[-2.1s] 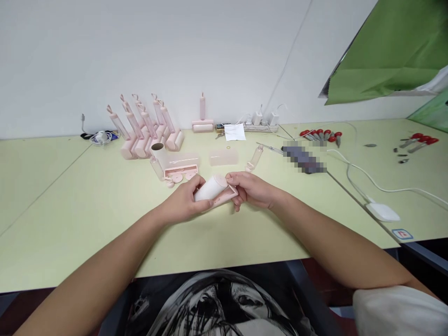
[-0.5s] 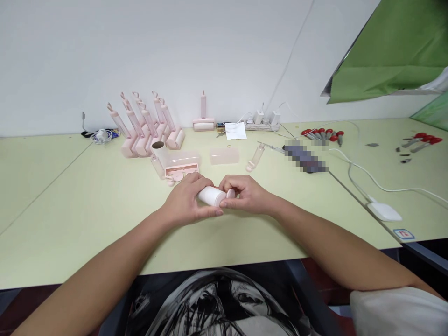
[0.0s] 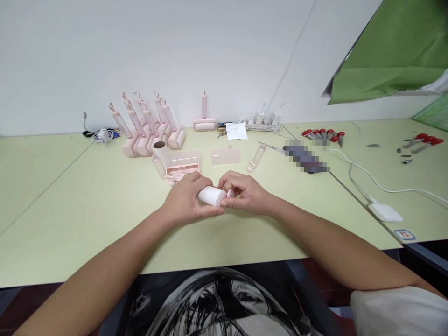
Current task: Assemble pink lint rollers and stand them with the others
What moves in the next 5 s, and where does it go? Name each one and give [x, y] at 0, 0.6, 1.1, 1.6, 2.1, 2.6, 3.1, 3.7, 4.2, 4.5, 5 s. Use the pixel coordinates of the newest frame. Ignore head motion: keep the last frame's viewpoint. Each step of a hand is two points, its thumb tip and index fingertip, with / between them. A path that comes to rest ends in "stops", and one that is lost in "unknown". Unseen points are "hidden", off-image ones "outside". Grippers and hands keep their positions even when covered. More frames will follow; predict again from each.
white lint roll with pink ends: [212, 196] [208, 191] [212, 191] [210, 190] [211, 188] [211, 186] [212, 191] stops
pink roller housing: [228, 195] [224, 188] [225, 187] [223, 187] [221, 186] [218, 190] [216, 203] stops
translucent roller handle: [258, 155] [258, 155] [258, 155] [258, 155] [258, 155] [258, 155] [258, 155] [258, 155] [259, 154] [259, 144] [216, 189]
left hand: [225, 212]/[212, 191] [222, 203]/[209, 187] [222, 200]/[209, 193] [221, 196]/[209, 191] [220, 197]/[210, 191] [217, 196]/[211, 177] [216, 199]/[212, 187] [212, 197]/[210, 188] [211, 196]/[209, 191] [211, 191]/[208, 184] [212, 195]/[208, 188]
right hand: [220, 205]/[230, 198] [219, 194]/[222, 186] [217, 194]/[217, 182] [219, 192]/[216, 178] [230, 171]/[227, 162] [228, 172]/[225, 163] [254, 154]/[251, 152] [260, 148]/[273, 136] [251, 161]/[255, 155] [249, 153]/[249, 148] [219, 197]/[219, 181]

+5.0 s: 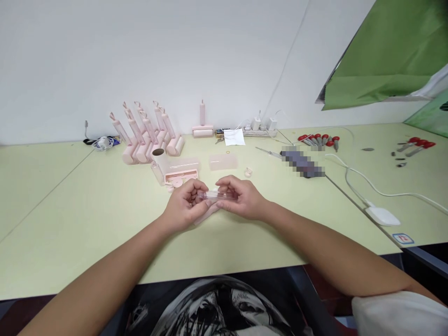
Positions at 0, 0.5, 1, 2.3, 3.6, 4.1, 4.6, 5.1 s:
white lint roll with pink ends: [211, 196] [211, 196] [211, 196] [211, 196] hidden [207, 203] [189, 181] [187, 181]
pink roller housing: [209, 211] [209, 211] [209, 211] [209, 211] [209, 211] [216, 207] [199, 185] [199, 184]
translucent roller handle: [214, 195] [219, 190] [210, 189] [209, 199] [219, 192] [218, 193] [220, 188] [219, 188]
pink handle cap with loop: [248, 172] [242, 173] [237, 173] [231, 194] [241, 194] [243, 196] hidden hidden
left hand: [211, 201]/[206, 194] [213, 199]/[212, 191] [207, 197]/[203, 192] [213, 204]/[210, 197] [207, 198]/[202, 198] [216, 211]/[211, 203] [193, 180]/[198, 184] [196, 183]/[195, 173]
right hand: [217, 203]/[217, 187] [236, 173]/[231, 170] [235, 171]/[235, 177] [226, 197]/[239, 204] [231, 201]/[233, 198] [227, 204]/[234, 196] [227, 197]/[222, 188] [225, 197]/[218, 188]

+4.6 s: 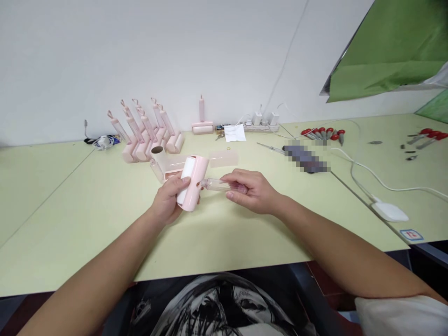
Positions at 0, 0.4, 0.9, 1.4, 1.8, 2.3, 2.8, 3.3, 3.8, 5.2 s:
white lint roll with pink ends: [186, 179] [185, 179] [191, 183] [199, 184] [198, 180] [234, 145] [223, 151] [213, 163] [209, 169] hidden
pink roller housing: [196, 183] [197, 182] [202, 187] [209, 191] [210, 187] [242, 157] [229, 161] [220, 171] [216, 175] [218, 147]
translucent roller handle: [219, 185] [218, 185] [220, 190] [221, 196] [223, 191] [246, 170] [236, 170] [228, 177] [225, 182] [239, 124]
translucent roller cover: [223, 159] [223, 159] [223, 159] [223, 159] [223, 159] [217, 156] [210, 154] [201, 151] [200, 160] [220, 154]
left hand: [192, 178]/[197, 181] [195, 180]/[195, 170] [202, 186]/[197, 177] [208, 192]/[202, 176] [204, 184]/[204, 173] [223, 148]/[218, 148] [219, 146]/[215, 134] [195, 160]/[192, 148] [196, 168]/[194, 156] [229, 202]/[227, 202]
right hand: [226, 194]/[221, 186] [225, 194]/[218, 185] [221, 198]/[210, 183] [217, 205]/[209, 194] [218, 200]/[212, 192] [235, 174]/[235, 167] [227, 177]/[230, 175] [221, 186]/[225, 183] [220, 190]/[222, 187] [227, 138]/[231, 139]

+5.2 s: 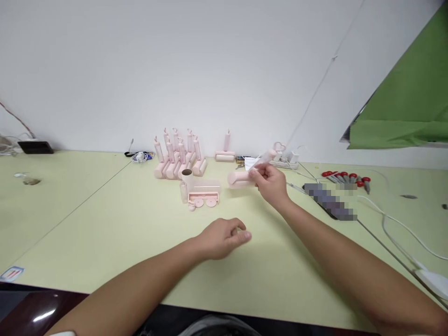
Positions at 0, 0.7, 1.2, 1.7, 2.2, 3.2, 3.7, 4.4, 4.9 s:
pink roller housing: [242, 177] [224, 158] stops
translucent roller handle: [264, 161] [228, 145] stops
pink handle cap with loop: [277, 149] [229, 134] stops
translucent roller cover: [242, 184] [223, 164] [222, 164] [226, 164] stops
white lint roll with cardboard core: [188, 180] [188, 180] [188, 180] [187, 179] [220, 199] [248, 242] [238, 224] stops
round pink end cap: [211, 203] [211, 203] [211, 203] [211, 203] hidden hidden [235, 193] [239, 206] [241, 208]
left hand: [249, 234]/[244, 233] [250, 252]/[248, 240] [250, 253]/[248, 241] [251, 249]/[249, 238] [234, 206]/[222, 189] [260, 268]/[253, 241] [247, 239]/[235, 230] [244, 230]/[232, 225] [245, 233]/[236, 225]
right hand: [250, 170]/[253, 171] [226, 153]/[228, 153] [226, 151]/[228, 149] [190, 177]/[189, 178] [229, 184]/[231, 192] [217, 219]/[216, 218] [237, 189]/[237, 191] [239, 211]/[240, 207] [243, 213]/[241, 211]

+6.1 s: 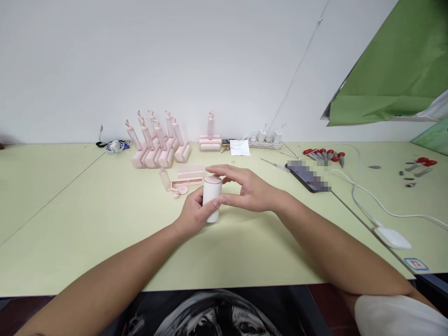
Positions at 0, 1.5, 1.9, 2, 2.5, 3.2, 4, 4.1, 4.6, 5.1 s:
white lint roll with cardboard core: [212, 199] [223, 226] [214, 224] [214, 221] [205, 204] [200, 193] [208, 188] stops
round pink end cap: [213, 179] [229, 208] [212, 202] [209, 198] [194, 185] hidden hidden hidden hidden hidden
round pink end cap: [183, 189] hidden hidden hidden hidden [225, 195] [227, 191] stops
left hand: [222, 199]/[216, 200] [234, 235]/[230, 203] [223, 220]/[212, 199] [220, 214]/[209, 198] [201, 184]/[191, 185] [190, 172]/[193, 174] [200, 174]/[201, 181] [200, 175]/[201, 181] [199, 176]/[202, 181] [202, 178]/[205, 181]

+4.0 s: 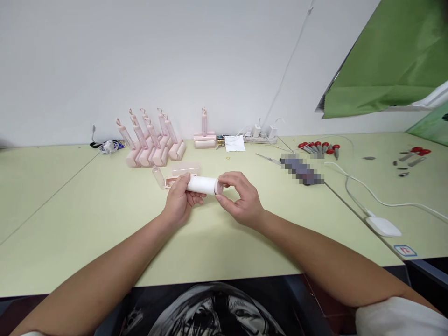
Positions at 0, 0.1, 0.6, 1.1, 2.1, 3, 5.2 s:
white lint roll with cardboard core: [202, 185] [202, 185] [201, 185] [202, 186] [216, 182] [214, 183] [215, 199]
round pink end cap: hidden hidden hidden hidden [204, 195] [203, 196] [209, 186]
round pink end cap: [218, 187] [218, 187] [218, 186] [219, 186] [228, 168] [225, 168] [219, 208]
left hand: [192, 171]/[194, 178] [192, 171]/[195, 178] [192, 173]/[195, 178] [194, 175]/[199, 178] [216, 193]/[214, 193] [215, 192]/[212, 194] [221, 211]/[212, 187]
right hand: [220, 195]/[217, 183] [220, 194]/[218, 183] [220, 195]/[217, 185] [219, 194]/[217, 185] [225, 181]/[223, 164] [221, 186]/[220, 165] unknown

